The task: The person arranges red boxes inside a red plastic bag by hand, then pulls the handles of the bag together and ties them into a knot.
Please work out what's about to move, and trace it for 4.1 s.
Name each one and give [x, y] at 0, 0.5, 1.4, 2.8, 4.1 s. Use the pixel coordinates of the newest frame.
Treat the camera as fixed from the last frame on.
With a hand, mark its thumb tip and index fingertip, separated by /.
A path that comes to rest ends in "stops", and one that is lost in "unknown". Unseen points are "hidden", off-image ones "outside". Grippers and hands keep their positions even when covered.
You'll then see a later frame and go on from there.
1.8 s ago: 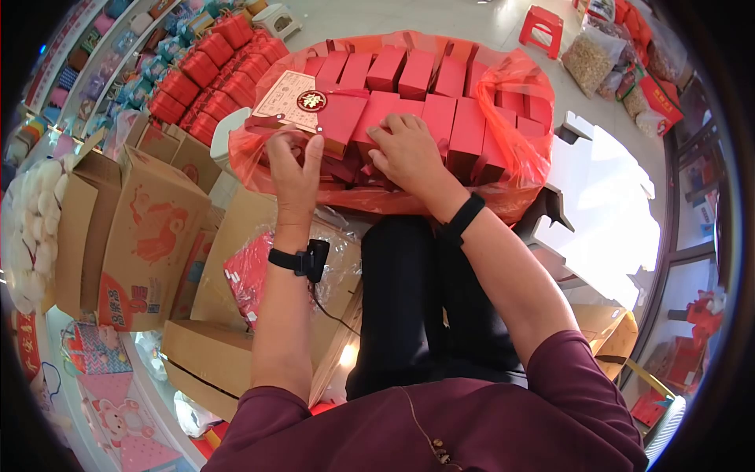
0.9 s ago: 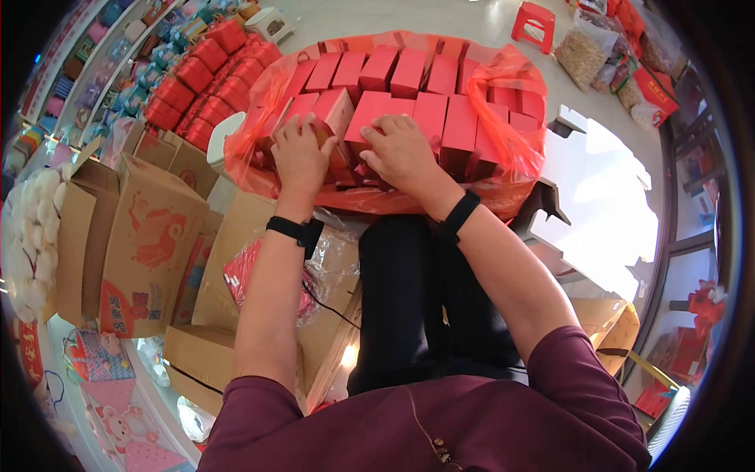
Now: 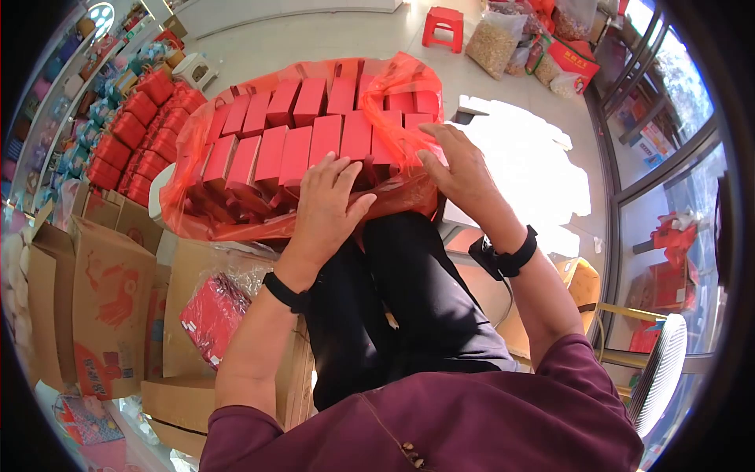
red gift box with cream printed front: [244, 163] [244, 163] [245, 136] [199, 33] hidden
red plastic bag filled with red boxes: [304, 144] [301, 147] [317, 145] [278, 82] [274, 130]
left hand: [368, 197]/[357, 163] [214, 157]/[187, 145] [200, 170]/[192, 165] [134, 84]/[134, 93] [142, 128]/[135, 134]
right hand: [423, 156]/[425, 128] [392, 145]/[399, 122] [401, 91]/[401, 99] outside [200, 35]/[222, 62]

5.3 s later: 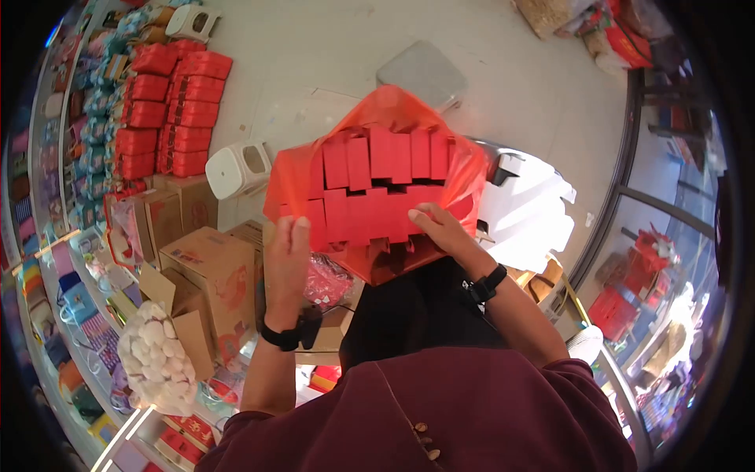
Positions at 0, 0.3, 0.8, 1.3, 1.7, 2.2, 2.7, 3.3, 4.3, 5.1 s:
red gift box with cream printed front: hidden hidden hidden hidden [280, 176] [260, 160] [200, 118] [195, 95] [219, 118] [222, 113]
red plastic bag filled with red boxes: [375, 186] [340, 198] [334, 198] [310, 183] [314, 159] [298, 136] [249, 88] [212, 65] [250, 83] [262, 77]
left hand: [303, 220]/[303, 230] [401, 251]/[387, 240] [444, 287]/[428, 265] [335, 214]/[324, 213] [227, 155]/[232, 163] [193, 137]/[199, 142] [118, 94]/[125, 101] [147, 89]/[150, 96] [168, 139]/[166, 142] [296, 136]/[308, 120]
right hand: [412, 215]/[415, 210] [417, 215]/[414, 218] [415, 207]/[417, 216] [402, 201]/[399, 210] [362, 183]/[358, 188] [333, 172]/[333, 179] [259, 138]/[268, 154] [250, 58]/[253, 66] [321, 41]/[327, 44] [314, 40]/[319, 45]

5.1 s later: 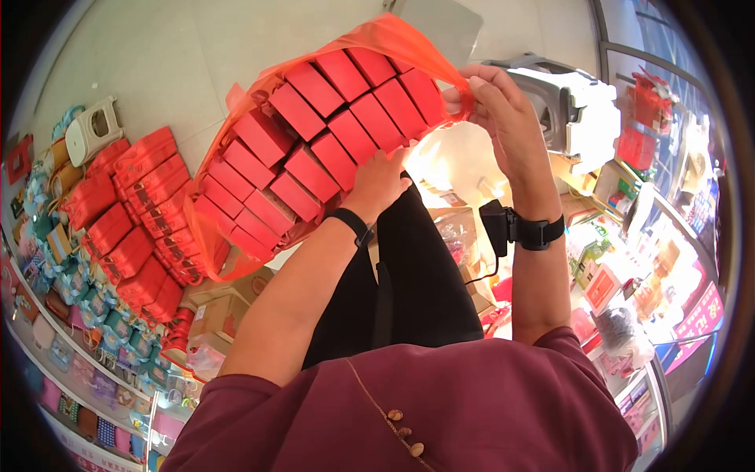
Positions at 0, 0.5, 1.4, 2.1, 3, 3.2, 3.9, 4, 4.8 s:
red plastic bag filled with red boxes: [324, 139] [325, 132] [335, 131] [307, 130] [309, 126] [303, 129] [300, 135] [300, 135] [297, 142]
left hand: [407, 181]/[401, 153] [405, 180]/[407, 170] [367, 189]/[356, 182] [345, 126]/[331, 128] [262, 60]/[271, 64] [285, 67]/[287, 75] [285, 94]/[292, 95] [282, 104]/[291, 99] [315, 119]/[324, 126]
right hand: [477, 79]/[461, 75] [469, 79]/[451, 74] [438, 125]/[425, 109] [379, 180]/[383, 178] [369, 180]/[371, 175] [362, 178]/[367, 174] [359, 169]/[365, 168] [361, 167]/[366, 166] [341, 145]/[351, 144]

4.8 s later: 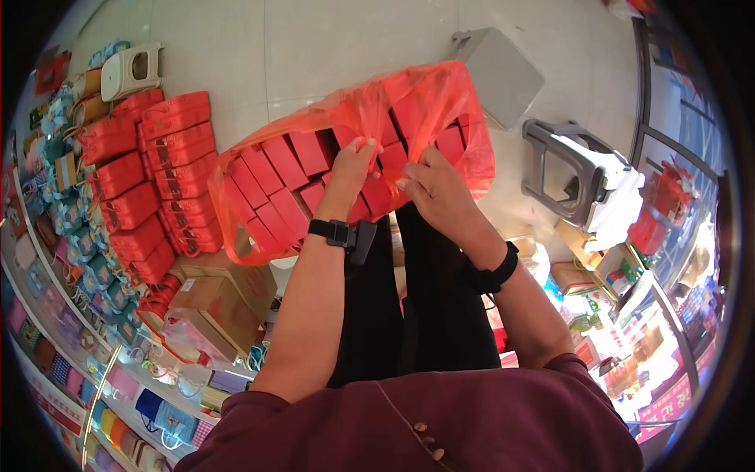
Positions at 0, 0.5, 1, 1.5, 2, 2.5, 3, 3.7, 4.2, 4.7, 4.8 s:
red plastic bag filled with red boxes: [352, 159] [343, 164] [338, 167] [342, 167] [342, 162] [343, 163] [343, 165] [339, 167] [339, 170] stops
left hand: [373, 140]/[378, 149] [385, 151]/[374, 147] [370, 147]/[391, 163] [374, 150]/[381, 155] [374, 147]/[387, 149] [373, 151]/[381, 162] [379, 153]/[386, 162] [374, 156]/[380, 165] [372, 164]/[367, 170] [365, 179]/[358, 188] [367, 173]/[360, 183]
right hand: [401, 180]/[410, 181] [381, 131]/[401, 140] [392, 109]/[392, 103] [396, 193]/[407, 198] [377, 224]/[383, 236] [403, 145]/[401, 155] [382, 145]/[384, 158] [379, 133]/[390, 148] [391, 133]/[396, 146] [385, 152]/[392, 158] [391, 145]/[397, 150]

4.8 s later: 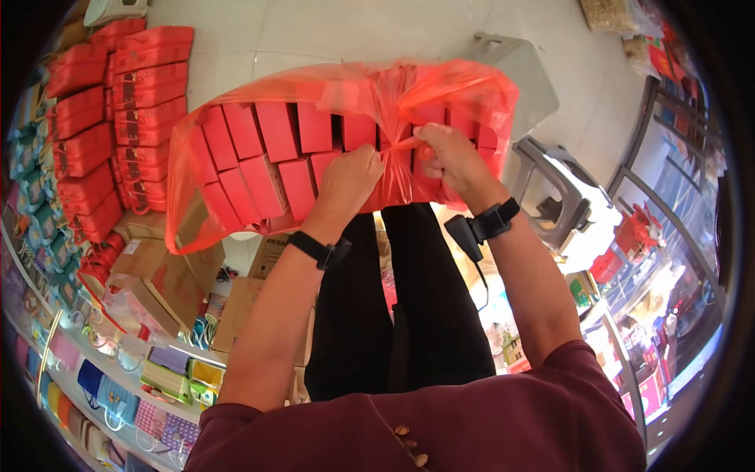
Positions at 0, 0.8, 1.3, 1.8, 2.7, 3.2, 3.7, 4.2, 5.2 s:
red plastic bag filled with red boxes: [342, 146] [344, 140] [348, 138] [352, 138] [357, 136] [367, 136] [360, 135] stops
left hand: [378, 155]/[365, 164] [399, 142]/[397, 140] [394, 126]/[395, 129] [384, 148]/[381, 157] [392, 147]/[383, 149] [412, 128]/[393, 137] [407, 122]/[399, 112] [405, 132]/[401, 129] [402, 125]/[399, 134]
right hand: [417, 129]/[423, 138] [400, 121]/[409, 141] [401, 133]/[398, 127] [411, 127]/[411, 133] [404, 117]/[405, 126] [402, 127]/[399, 124] [406, 121]/[411, 130] [409, 118]/[419, 120] [409, 138]/[414, 124]

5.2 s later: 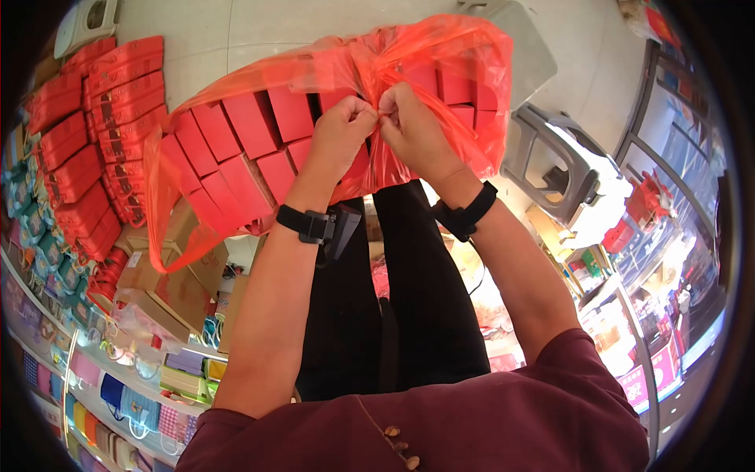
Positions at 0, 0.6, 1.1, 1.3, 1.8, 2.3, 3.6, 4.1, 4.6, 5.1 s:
red plastic bag filled with red boxes: [330, 129] [330, 128] [330, 129] [330, 130] [329, 131] [330, 131] [332, 131] [310, 136] [307, 138] [316, 138]
left hand: [376, 107]/[373, 117] [375, 114]/[373, 123] [376, 116]/[372, 130] [372, 116]/[370, 123] [375, 125]/[369, 122] [374, 124]/[373, 124] [365, 114]/[361, 114] [277, 188]/[270, 181] [283, 238]/[270, 222] [284, 231]/[274, 228]
right hand: [385, 120]/[388, 105] [383, 122]/[378, 109] [380, 118]/[383, 111] [376, 119]/[386, 117] [383, 114]/[385, 119] [380, 118]/[386, 116] [394, 122]/[405, 124] [379, 158]/[381, 153] [344, 209]/[337, 194] [317, 234]/[315, 221]

